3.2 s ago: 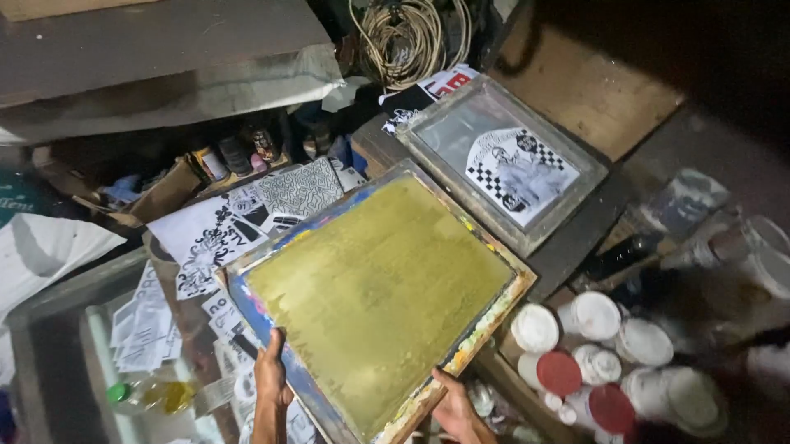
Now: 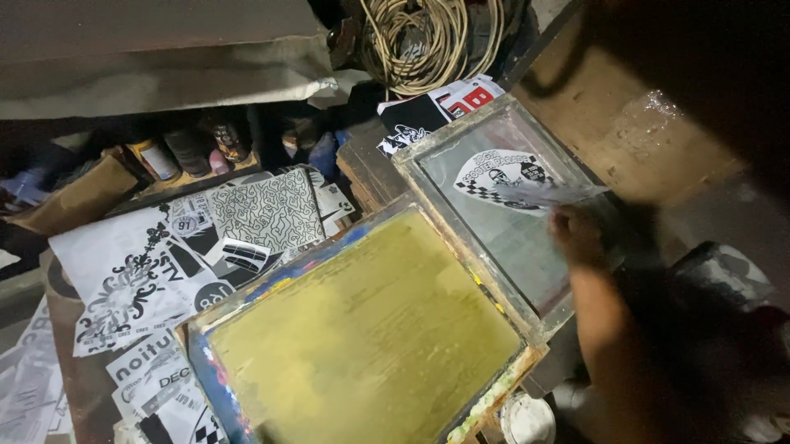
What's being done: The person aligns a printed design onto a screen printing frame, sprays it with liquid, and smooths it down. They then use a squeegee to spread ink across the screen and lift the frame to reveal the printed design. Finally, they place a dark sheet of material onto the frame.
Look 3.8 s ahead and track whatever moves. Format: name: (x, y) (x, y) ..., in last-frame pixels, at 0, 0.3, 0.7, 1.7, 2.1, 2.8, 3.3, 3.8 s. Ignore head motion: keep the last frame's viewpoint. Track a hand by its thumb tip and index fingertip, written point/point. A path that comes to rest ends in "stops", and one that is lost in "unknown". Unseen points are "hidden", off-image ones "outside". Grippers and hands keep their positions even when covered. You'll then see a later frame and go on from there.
Jogja Scooter Parade printed design sheet: (518, 183) (493, 224) (460, 249) (441, 286) (441, 290) (418, 300) (334, 373) (336, 384)
small white printed paper cutout: (543, 195) (503, 212) (469, 226) (446, 262) (449, 262) (506, 219) (511, 234) (511, 234)
left hand: (285, 414)/(275, 409) (441, 299)/(429, 293) (449, 277)/(447, 284) (409, 308)/(409, 304) (411, 309)/(414, 307) (384, 322)/(384, 322) (307, 414)/(303, 411) outside
right hand: (548, 212)/(552, 206) (517, 288)/(516, 280) (483, 276)/(514, 250) (474, 265)/(487, 251) (474, 273)/(489, 243) (530, 232)/(531, 230) (421, 374)/(421, 336) (396, 416)/(405, 370)

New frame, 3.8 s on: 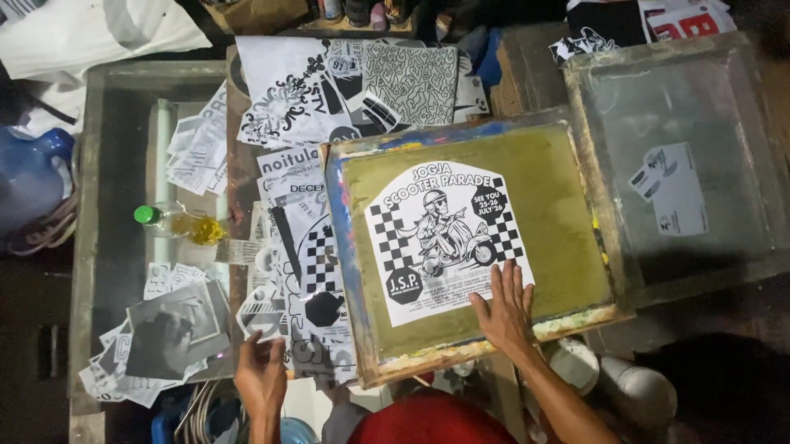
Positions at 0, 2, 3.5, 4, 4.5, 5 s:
plastic bottle of yellow oil with green cap: (183, 223) (525, 197) (554, 180) (623, 211) (618, 183) (548, 124)
left hand: (280, 341)/(265, 333) (0, 162)/(21, 191) (222, 418)/(211, 409) (226, 403)/(214, 398) (238, 391)/(228, 381) (230, 404)/(218, 395)
right hand: (476, 295)/(497, 265) (463, 216)/(471, 180) (504, 199)/(481, 186) (567, 216)/(545, 202) (571, 195)/(537, 186) (486, 135)/(472, 136)

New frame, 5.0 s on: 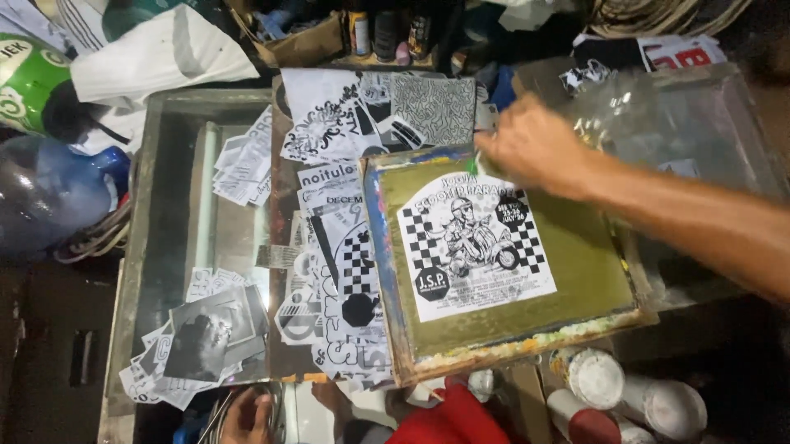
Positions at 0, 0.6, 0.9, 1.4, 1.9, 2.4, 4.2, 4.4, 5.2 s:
plastic bottle of yellow oil with green cap: (568, 130) (573, 168) (546, 177) (626, 247) (670, 176) (597, 146) (224, 234) (216, 231) (216, 231)
left hand: (267, 396)/(256, 388) (265, 384)/(255, 377) (242, 389)/(234, 378) (218, 382)/(210, 377) (257, 382)/(246, 376) (279, 380)/(268, 373) unknown
right hand: (515, 136)/(503, 137) (529, 176)/(509, 176) (491, 190)/(480, 181) (581, 231)/(558, 221) (592, 207)/(577, 164) (553, 142)/(536, 143) (196, 263)/(233, 203) (313, 242)/(338, 202) (460, 241)/(470, 214)

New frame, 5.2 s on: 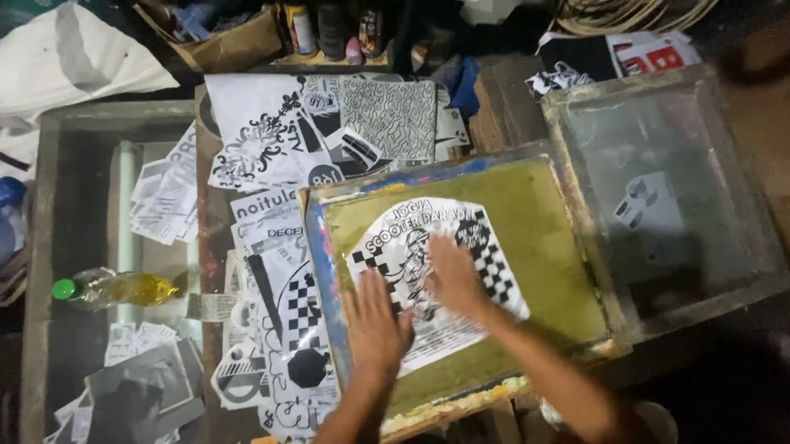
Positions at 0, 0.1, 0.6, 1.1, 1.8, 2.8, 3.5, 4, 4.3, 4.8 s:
Jogja Scooter Parade printed design sheet: (434, 281) (442, 279) (448, 277) (453, 278) (451, 267) (455, 272) (454, 286) (449, 275) (450, 281) (476, 282)
left hand: (416, 309)/(381, 273) (448, 362)/(430, 315) (462, 326)/(436, 279) (442, 242)/(401, 206) (510, 389)/(495, 335) (374, 249)/(351, 223) (419, 279)/(386, 243) (427, 290)/(396, 254) (420, 331)/(382, 298) (384, 304)/(345, 277)
right hand: (418, 281)/(427, 249) (431, 237)/(445, 202) (450, 239)/(474, 209) (485, 297)/(516, 270) (408, 279)/(410, 241) (387, 354)/(392, 309) (499, 256)/(521, 232) (490, 231)/(504, 219) (495, 237)/(501, 232) (549, 257)/(561, 248)

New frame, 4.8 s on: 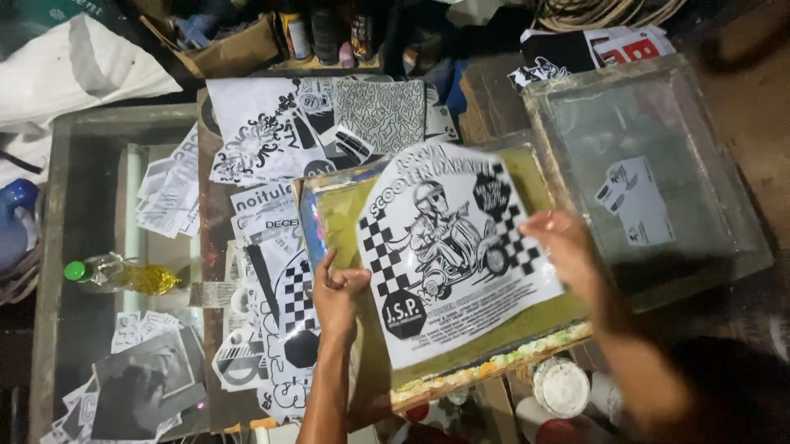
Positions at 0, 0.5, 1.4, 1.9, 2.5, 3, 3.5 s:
Jogja Scooter Parade printed design sheet: (454, 253) (436, 264) (434, 257) (437, 259) (436, 262) (441, 271) (430, 267)
left hand: (368, 274)/(333, 252) (425, 266)/(410, 243) (413, 258)/(382, 222) (362, 321)/(362, 311) (419, 276)/(389, 239) (404, 243)/(385, 207) (474, 330)/(464, 286)
right hand: (522, 227)/(533, 219) (442, 289)/(451, 261) (426, 327)/(433, 293) (405, 359)/(398, 319) (468, 234)/(493, 212) (433, 201)/(448, 176) (494, 270)/(506, 273)

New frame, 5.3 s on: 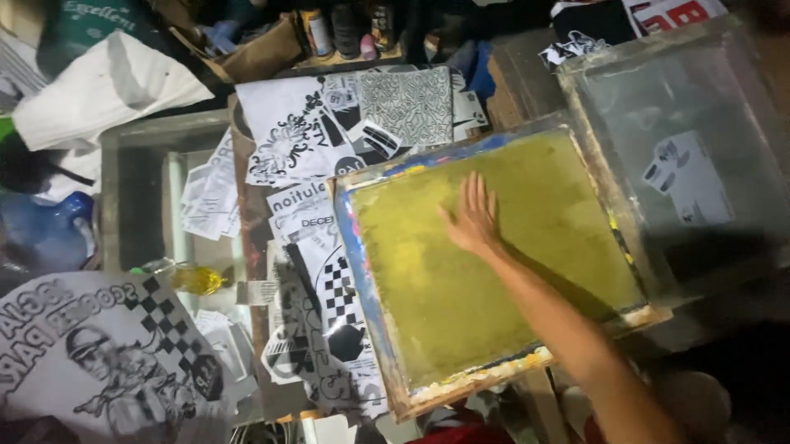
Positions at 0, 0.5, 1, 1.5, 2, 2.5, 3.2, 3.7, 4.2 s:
Jogja Scooter Parade printed design sheet: hidden hidden (145, 405) (433, 303) (461, 265) (459, 254) stops
right hand: (434, 219)/(453, 188) (396, 284)/(403, 245) (394, 351)/(404, 324) (510, 309)/(509, 283) (528, 271)/(534, 252) (527, 264)/(536, 246) stops

